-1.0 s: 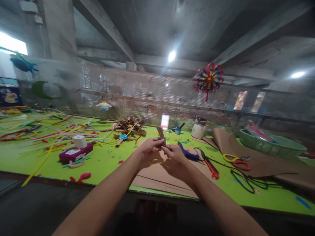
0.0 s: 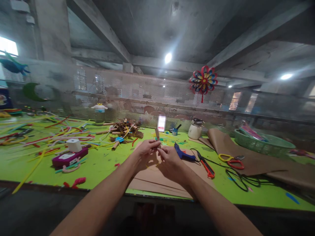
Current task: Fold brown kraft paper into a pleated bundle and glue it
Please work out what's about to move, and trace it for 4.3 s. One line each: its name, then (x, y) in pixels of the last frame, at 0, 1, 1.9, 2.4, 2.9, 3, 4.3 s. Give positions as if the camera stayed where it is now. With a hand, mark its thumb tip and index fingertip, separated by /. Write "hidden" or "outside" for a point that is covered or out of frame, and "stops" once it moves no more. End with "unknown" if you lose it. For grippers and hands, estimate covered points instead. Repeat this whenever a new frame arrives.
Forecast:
pleated brown paper bundle: (157, 136) (161, 139) (166, 143) (165, 144) (160, 141) (157, 137) hidden
left hand: (162, 144)/(161, 145) (163, 146)/(163, 145) (166, 150)/(168, 152) (168, 153)/(171, 154) (165, 148)/(167, 150) (163, 143)/(164, 146) unknown
right hand: (158, 150)/(159, 158) (166, 145)/(168, 152) (167, 143)/(168, 150) (167, 145)/(166, 148) (167, 143)/(167, 149) (169, 143)/(168, 148) (195, 131)/(195, 133)

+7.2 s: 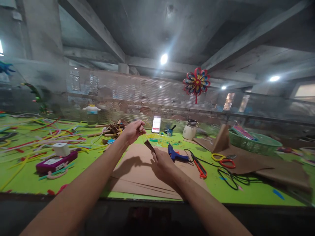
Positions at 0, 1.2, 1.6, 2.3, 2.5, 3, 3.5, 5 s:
left hand: (142, 121)/(143, 125) (133, 145)/(136, 142) (144, 133)/(142, 137) (144, 126)/(143, 128) (145, 123)/(145, 125) (151, 120)/(150, 121) (147, 137)/(149, 136) (151, 131)/(148, 132)

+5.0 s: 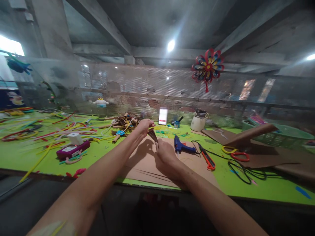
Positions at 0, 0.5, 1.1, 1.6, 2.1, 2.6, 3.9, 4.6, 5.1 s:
pleated brown paper bundle: (154, 136) (159, 135) (160, 135) (153, 142) (155, 144) (157, 143) (163, 148) (165, 149) (166, 149)
thin yellow string: hidden hidden hidden (161, 161) (163, 165) (163, 165) (166, 167) (168, 167) (169, 166)
left hand: (155, 122)/(153, 123) (152, 123)/(151, 128) (163, 132)/(163, 134) (156, 137)/(159, 137) (160, 142)/(163, 143) (160, 143)/(163, 145) (168, 147)/(169, 154) (171, 148)/(170, 155) (171, 148)/(170, 155)
right hand: (157, 144)/(158, 145) (161, 141)/(161, 143) (159, 140)/(161, 137) (172, 129)/(171, 128) (170, 135)/(171, 137) (171, 139)/(174, 140) (178, 125)/(181, 131) (180, 124)/(184, 130) (181, 125)/(185, 130)

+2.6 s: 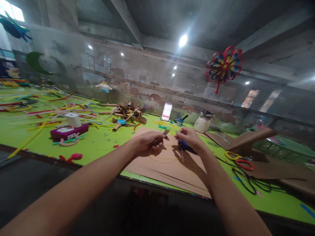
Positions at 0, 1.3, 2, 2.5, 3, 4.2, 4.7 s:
pleated brown paper bundle: (161, 137) (168, 144) (171, 145) (171, 145) (170, 143) (175, 142) (175, 143)
thin yellow string: (165, 161) (170, 163) (170, 164) stops
left hand: (165, 137)/(168, 140) (175, 143)/(173, 150) (177, 144)/(174, 151) (178, 145)/(175, 152) (177, 144)/(174, 149) (179, 147)/(181, 147) (181, 149)/(181, 151)
right hand: (176, 135)/(179, 137) (188, 121)/(189, 128) (189, 121)/(192, 128) (190, 122)/(193, 128) (190, 121)/(192, 127) (193, 122)/(196, 128) (194, 123)/(198, 128)

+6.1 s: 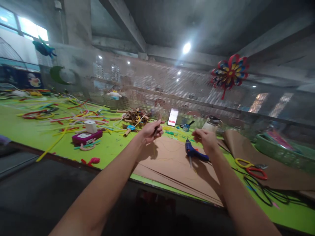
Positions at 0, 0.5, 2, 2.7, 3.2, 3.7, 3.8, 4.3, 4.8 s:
pleated brown paper bundle: (157, 128) (171, 126) (167, 124) (177, 141) (183, 149) (184, 152) (184, 151) (183, 152) (187, 153)
thin yellow string: (168, 157) hidden (164, 153) (180, 158) (190, 161) hidden hidden hidden (191, 163)
left hand: (162, 121)/(164, 123) (171, 128)/(175, 132) (167, 126)/(170, 131) (180, 145)/(180, 146) (184, 154)/(181, 156) (185, 158)/(178, 157) (185, 158)/(179, 157) (186, 158)/(180, 156) (192, 162)/(182, 156)
right hand: (191, 130)/(190, 134) (186, 126)/(185, 129) (174, 147)/(171, 148) (206, 123)/(204, 125) (198, 128)/(199, 132) (198, 128)/(199, 133) (200, 128)/(200, 133) (201, 128)/(202, 132) unknown

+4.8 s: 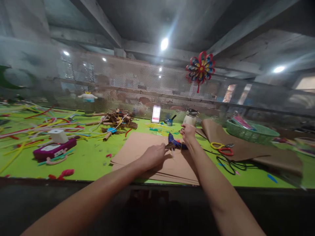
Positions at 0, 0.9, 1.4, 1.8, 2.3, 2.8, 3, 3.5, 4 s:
pleated brown paper bundle: (168, 147) (168, 147) (169, 147) (169, 147) (164, 143) (163, 143) (163, 142) (163, 144) (166, 144)
thin yellow string: (172, 156) (172, 157) (172, 157) (173, 157) (173, 154) (174, 147) (173, 149) (173, 150) (174, 152)
left hand: (172, 155)/(164, 151) (171, 154)/(165, 151) (171, 154)/(164, 151) (172, 155)/(165, 151) (163, 149)/(163, 148) unknown

